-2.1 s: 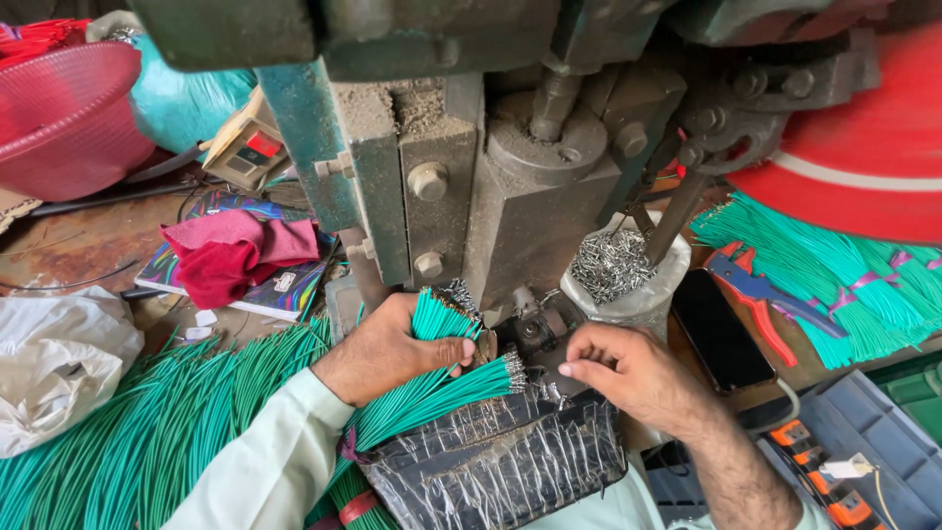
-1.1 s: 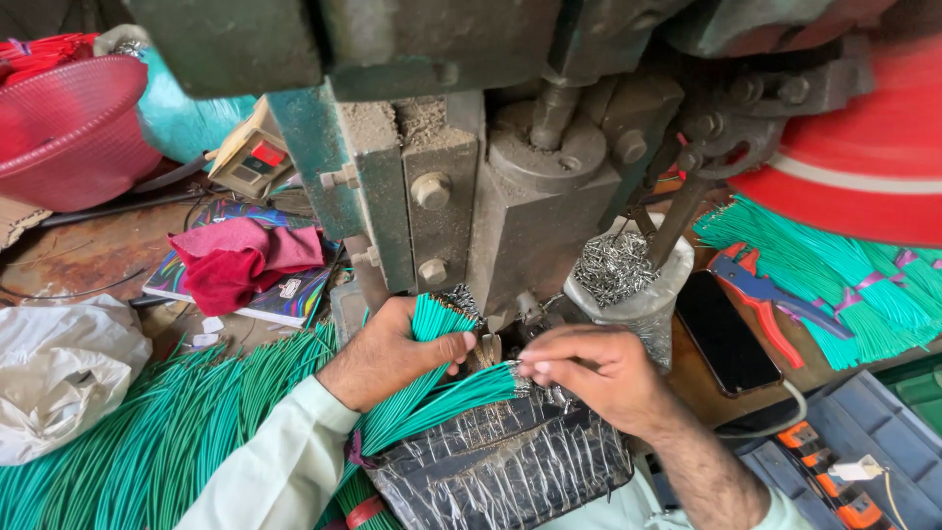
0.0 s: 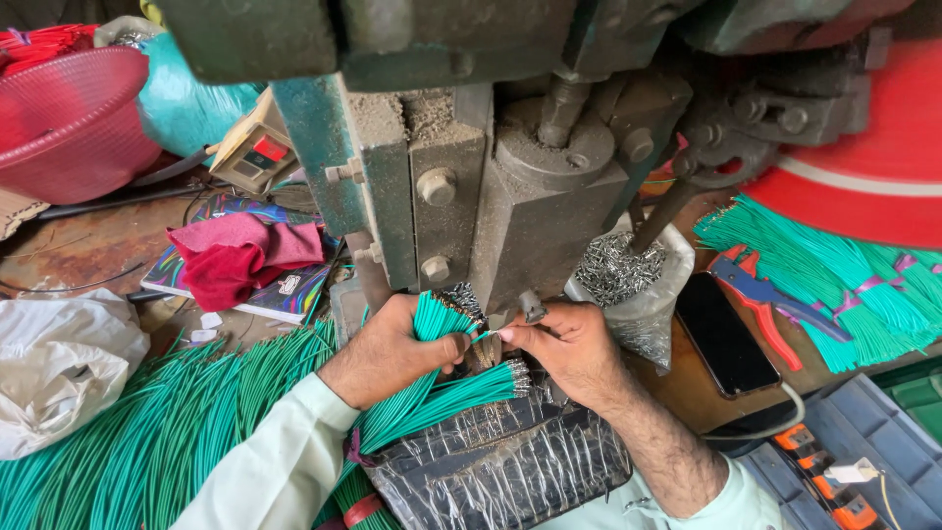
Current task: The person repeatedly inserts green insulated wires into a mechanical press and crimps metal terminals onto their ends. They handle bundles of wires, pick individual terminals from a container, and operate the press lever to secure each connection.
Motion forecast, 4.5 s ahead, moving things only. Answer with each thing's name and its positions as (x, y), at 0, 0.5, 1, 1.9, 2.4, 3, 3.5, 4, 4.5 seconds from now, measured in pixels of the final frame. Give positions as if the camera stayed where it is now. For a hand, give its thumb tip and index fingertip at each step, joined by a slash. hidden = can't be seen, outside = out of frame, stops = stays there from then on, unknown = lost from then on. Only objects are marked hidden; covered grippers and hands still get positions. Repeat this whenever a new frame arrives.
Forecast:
left hand: (462, 343)/(459, 356) (469, 348)/(463, 355) (469, 347)/(465, 358) (474, 359)/(471, 352) (474, 350)/(473, 354) (469, 347)/(466, 353) (466, 345)/(466, 350) (471, 353)/(466, 359) (471, 355)/(464, 358)
right hand: (508, 336)/(510, 336) (542, 369)/(531, 361) (540, 335)/(525, 331) (552, 368)/(537, 362) (553, 338)/(542, 332) (519, 331)/(513, 320) (508, 336)/(506, 335) (511, 348)/(503, 338) (626, 278)/(629, 256)

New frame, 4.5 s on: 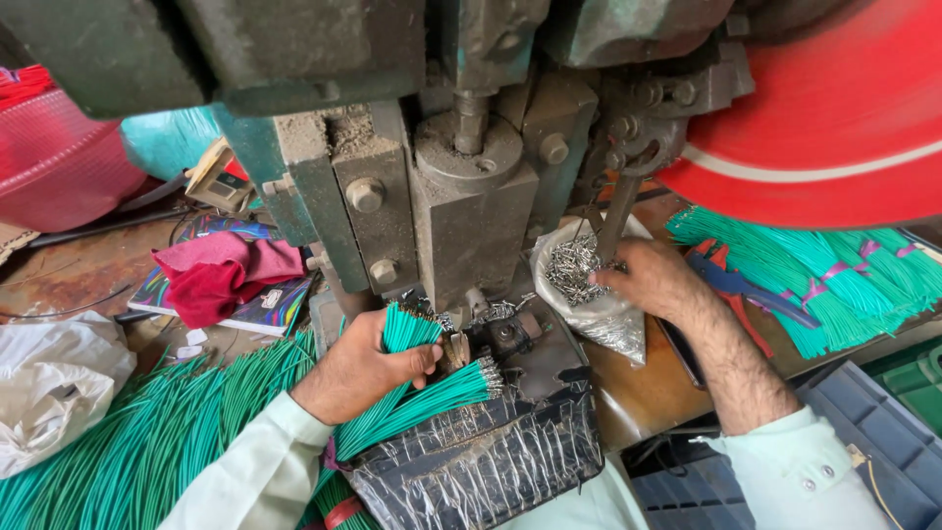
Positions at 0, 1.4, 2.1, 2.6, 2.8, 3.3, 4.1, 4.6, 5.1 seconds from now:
right hand: (593, 277)/(595, 257) (587, 302)/(575, 301) (557, 379)/(545, 371) (534, 371)/(533, 367) (535, 350)/(527, 344) (476, 335)/(473, 334) (523, 384)/(519, 377) (487, 339)/(482, 332) (480, 334)/(472, 329)

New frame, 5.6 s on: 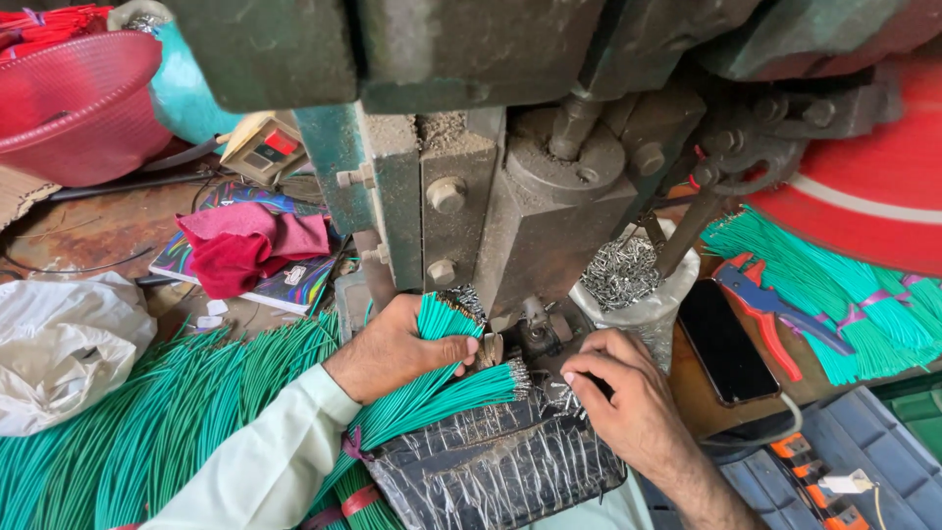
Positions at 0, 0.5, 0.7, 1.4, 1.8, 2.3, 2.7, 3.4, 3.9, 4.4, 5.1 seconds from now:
right hand: (572, 378)/(573, 369) (517, 335)/(507, 333) (507, 333)/(503, 333) (509, 335)/(500, 329) (510, 329)/(510, 326) (507, 336)/(508, 331) (514, 346)/(511, 339) (561, 375)/(557, 366) (556, 331)/(547, 321) (507, 336)/(504, 334) (565, 395)/(559, 384)

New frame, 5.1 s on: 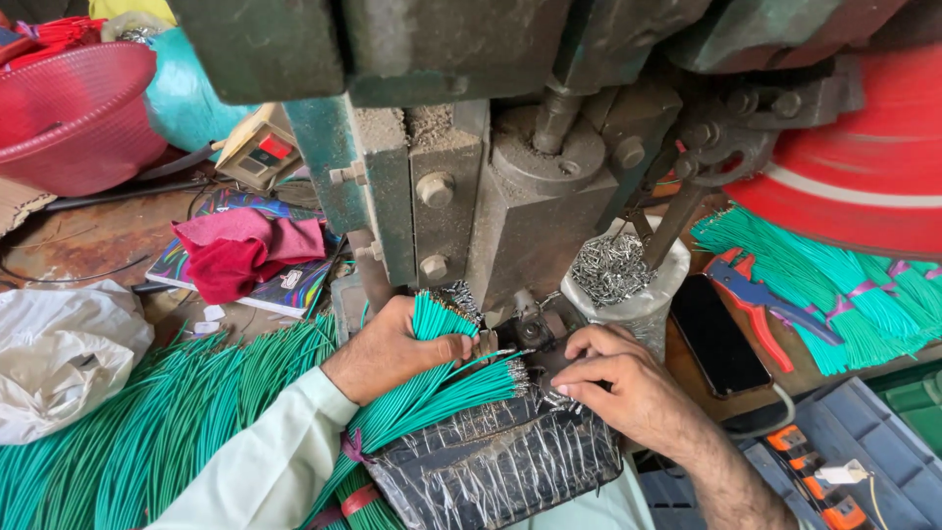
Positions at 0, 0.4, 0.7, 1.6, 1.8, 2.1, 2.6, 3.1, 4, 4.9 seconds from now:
green wire bundle with purple tie: (414, 393) (414, 394) (414, 393) (423, 410) (420, 408) (420, 402) (422, 401) (408, 414) stops
red and blue wire stripper: (755, 294) (755, 294) (755, 294) (755, 294) (755, 294) (755, 294) (774, 290) (504, 419) (481, 351) (560, 407)
left hand: (466, 347)/(470, 350) (464, 343)/(464, 350) (464, 340)/(461, 350) (478, 371)/(473, 362) (478, 365)/(484, 359) (475, 369)/(477, 370) (471, 357)/(473, 360) (469, 372)/(483, 365) (450, 368)/(457, 364) (463, 375)/(466, 373)
right hand: (562, 390)/(556, 380) (533, 331)/(517, 323) (504, 331)/(503, 333) (541, 394)/(541, 381) (516, 366)/(520, 348) (547, 363)/(552, 335) (768, 306)/(797, 277) (497, 461)/(533, 366) (506, 365)/(489, 365) (615, 392)/(544, 431)

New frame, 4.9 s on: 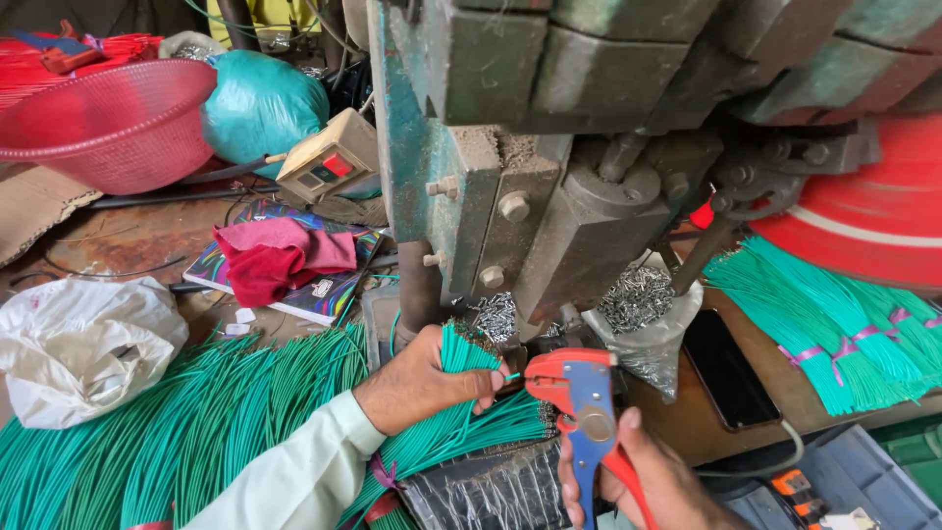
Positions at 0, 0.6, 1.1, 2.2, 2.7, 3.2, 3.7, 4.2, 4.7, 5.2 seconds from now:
green wire bundle with purple tie: (445, 421) (448, 431) (448, 415) (447, 400) stops
red and blue wire stripper: (592, 420) (579, 434) (777, 319) (792, 339) stops
left hand: (499, 384)/(500, 384) (504, 403)/(493, 406) (496, 365)/(497, 368) (499, 350)/(488, 365) (503, 352)/(492, 367) (505, 365)/(502, 365) (508, 358)/(500, 371) (496, 352)/(493, 362) (495, 354)/(489, 365) (503, 360)/(500, 359)
right hand: (640, 412)/(567, 449) (613, 435)/(554, 456) (752, 331)/(792, 326) (557, 356)/(546, 351) (532, 353)/(529, 349) (565, 388)/(555, 376) (582, 389)/(578, 384) (535, 349)/(533, 351) (532, 352)/(529, 352) (584, 405)/(587, 400)

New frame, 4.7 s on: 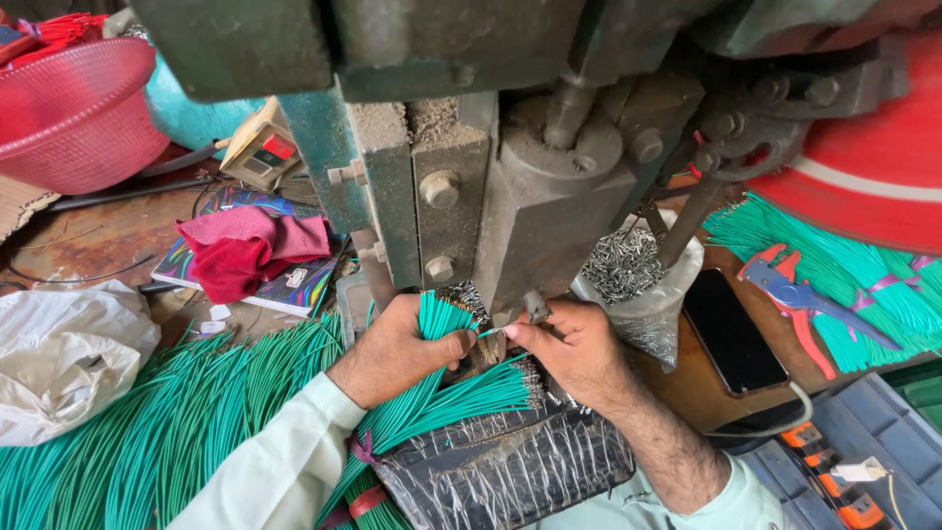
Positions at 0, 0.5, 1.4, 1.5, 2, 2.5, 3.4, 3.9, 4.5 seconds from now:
right hand: (514, 332)/(511, 331) (573, 384)/(576, 377) (516, 329)/(510, 327) (513, 332)/(508, 327) (574, 405)/(571, 390) (526, 327)/(520, 316) (590, 381)/(583, 365) (525, 330)/(517, 321) (517, 345)/(508, 333)

